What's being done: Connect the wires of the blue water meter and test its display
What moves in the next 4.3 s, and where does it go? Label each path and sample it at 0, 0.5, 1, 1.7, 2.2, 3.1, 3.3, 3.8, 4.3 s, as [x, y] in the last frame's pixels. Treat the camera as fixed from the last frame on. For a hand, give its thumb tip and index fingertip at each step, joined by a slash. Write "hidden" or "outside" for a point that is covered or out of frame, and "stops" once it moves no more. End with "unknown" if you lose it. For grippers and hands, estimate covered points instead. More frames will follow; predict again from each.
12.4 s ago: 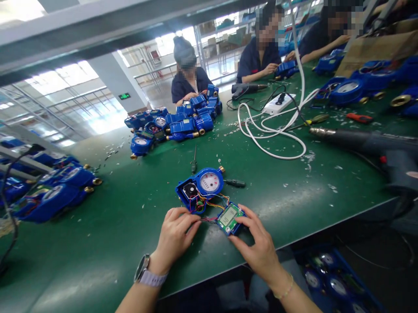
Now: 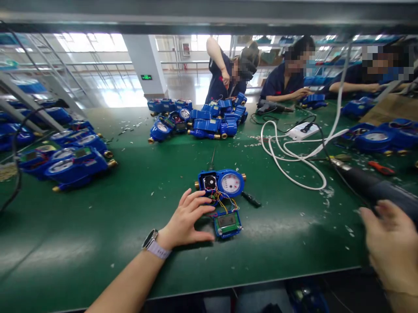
LCD display module in blue housing: [227, 225] [227, 227] [228, 227] [231, 229] [229, 240] [245, 239] [245, 238] [236, 240] [224, 240]
left hand: [215, 239]/[214, 210] [219, 239]/[213, 221] [216, 229]/[213, 222] [222, 245]/[221, 224] [222, 262]/[236, 225] [216, 267]/[221, 220] [225, 308]/[236, 242] [228, 267]/[229, 232] [220, 263]/[225, 219]
right hand: [357, 207]/[375, 201] [219, 239]/[234, 212] [220, 239]/[233, 212] [225, 241]/[234, 217] [225, 255]/[228, 224] [253, 241]/[242, 219] [252, 241]/[241, 218] [239, 250]/[233, 221] [218, 258]/[228, 222]

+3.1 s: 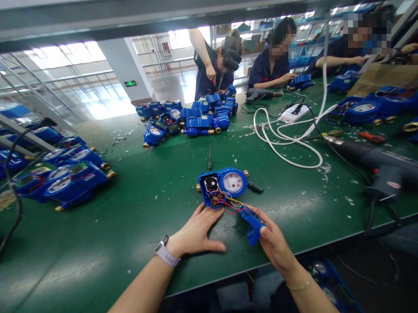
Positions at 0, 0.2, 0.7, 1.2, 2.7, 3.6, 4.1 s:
LCD display module in blue housing: [252, 223] [252, 223] [244, 226] [232, 228] [227, 231] [230, 227] [225, 226]
screwdriver with dark handle: [252, 187] [252, 187] [252, 187] [252, 187] [252, 187] [278, 224] [272, 248]
left hand: [228, 254]/[227, 211] [243, 290]/[244, 229] [240, 252]/[236, 220] [232, 250]/[231, 209] [228, 261]/[232, 214] [233, 253]/[236, 210] [232, 251]/[226, 210]
right hand: [260, 224]/[246, 206] [259, 224]/[246, 206] [247, 234]/[238, 209] [229, 246]/[233, 212] [271, 228]/[273, 207] [283, 230]/[274, 222] [287, 274]/[272, 255]

